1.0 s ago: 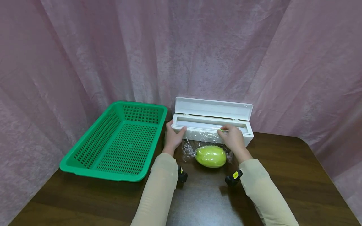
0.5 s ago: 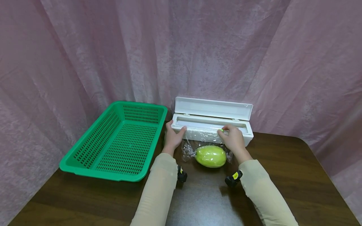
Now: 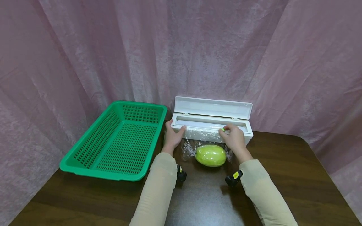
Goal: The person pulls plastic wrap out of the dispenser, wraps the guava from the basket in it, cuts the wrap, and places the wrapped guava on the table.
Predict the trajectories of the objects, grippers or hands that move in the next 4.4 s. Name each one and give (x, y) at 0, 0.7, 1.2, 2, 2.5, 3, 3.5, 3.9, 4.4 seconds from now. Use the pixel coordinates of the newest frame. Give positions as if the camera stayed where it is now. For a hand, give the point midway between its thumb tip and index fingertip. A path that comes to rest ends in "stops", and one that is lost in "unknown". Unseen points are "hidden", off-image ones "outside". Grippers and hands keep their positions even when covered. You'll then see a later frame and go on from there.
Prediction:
small green slide cutter: (223, 130) (224, 130) (225, 131) (226, 131) (228, 131) (229, 131) stops
right hand: (219, 130) (220, 130) (222, 130) (223, 130) (224, 130) (225, 130) stops

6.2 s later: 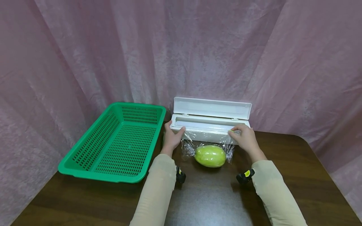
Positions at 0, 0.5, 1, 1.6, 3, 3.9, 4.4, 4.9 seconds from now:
small green slide cutter: (233, 131) (235, 132) (236, 132) (238, 132) (244, 132) (245, 132) stops
right hand: (228, 131) (232, 131) (232, 132) (234, 132) (239, 132) (241, 132) stops

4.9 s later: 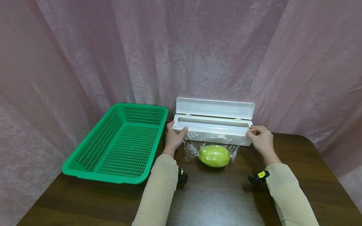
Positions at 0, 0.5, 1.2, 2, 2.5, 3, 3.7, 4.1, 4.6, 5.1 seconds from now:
green guava: (214, 156) (214, 156) (214, 156) (214, 156) (214, 158) (214, 168) stops
sheet of clear plastic wrap: (213, 144) (213, 144) (215, 143) (216, 146) (216, 150) (216, 164) (217, 162) (217, 164) stops
left hand: (178, 123) (178, 123) (182, 124) (186, 133) (184, 138) (186, 144) (184, 150) (183, 154) (187, 161) (195, 150)
right hand: (246, 131) (249, 132) (245, 136) (249, 144) (252, 153) (251, 160) (256, 167) (254, 175) (249, 174) (253, 163)

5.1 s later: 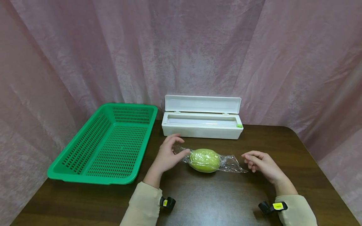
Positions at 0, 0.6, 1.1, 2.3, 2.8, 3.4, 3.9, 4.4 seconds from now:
green guava: (205, 161) (205, 160) (205, 155) (205, 149) stops
sheet of clear plastic wrap: (208, 160) (207, 159) (206, 155) (206, 149) stops
left hand: (185, 147) (207, 162) (206, 159) (205, 149) stops
right hand: (241, 156) (231, 152) (219, 156) (221, 147) (218, 147) (217, 150) (217, 146) (215, 140)

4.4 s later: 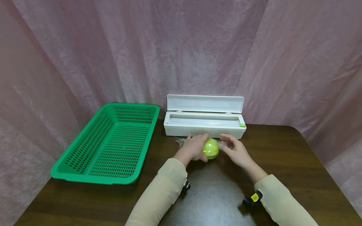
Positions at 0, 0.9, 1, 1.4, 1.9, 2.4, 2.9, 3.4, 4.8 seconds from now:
right hand: (217, 140) (210, 150) (212, 147) (219, 144) (217, 144) (220, 140) (220, 147) (218, 147) (217, 148)

